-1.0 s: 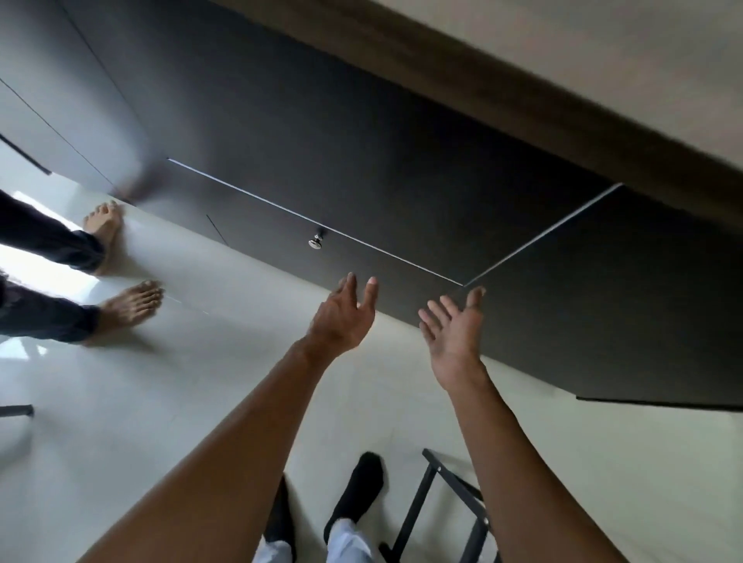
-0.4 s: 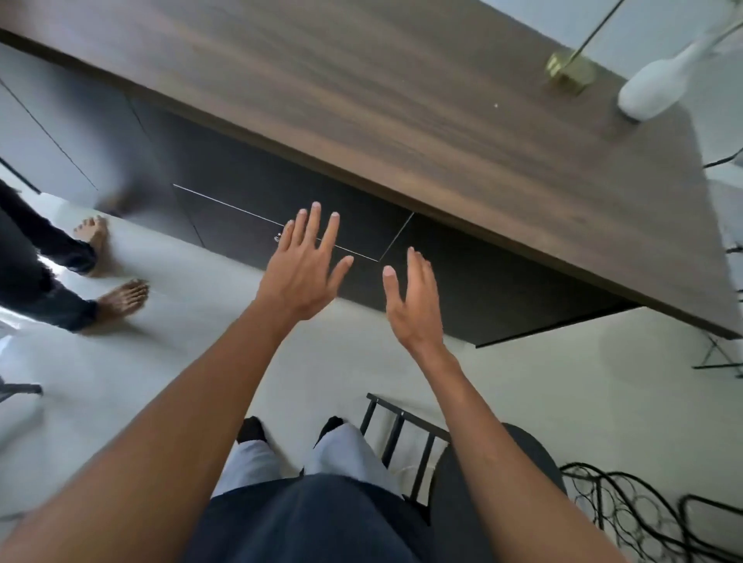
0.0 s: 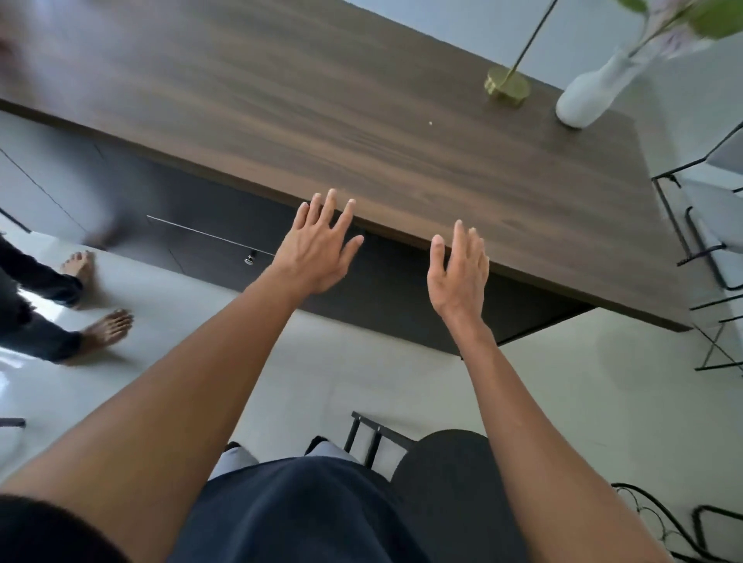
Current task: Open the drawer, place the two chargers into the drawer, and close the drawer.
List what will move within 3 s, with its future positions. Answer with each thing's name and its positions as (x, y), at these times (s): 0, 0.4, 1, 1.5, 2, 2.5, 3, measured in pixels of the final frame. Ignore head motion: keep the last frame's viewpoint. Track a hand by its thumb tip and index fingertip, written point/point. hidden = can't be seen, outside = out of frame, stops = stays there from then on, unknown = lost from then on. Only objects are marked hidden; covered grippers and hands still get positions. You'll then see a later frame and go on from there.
left hand: (357, 237)/(348, 198) (400, 217)/(384, 186) (441, 178)/(428, 145) (446, 156)/(434, 127) (476, 157)/(457, 125) (507, 166)/(488, 133) (502, 162)/(487, 134)
right hand: (440, 240)/(461, 225) (477, 228)/(491, 214) (485, 196)/(509, 183) (496, 175)/(516, 162) (515, 164)/(521, 149) (542, 174)/(547, 159) (539, 170)/(546, 158)

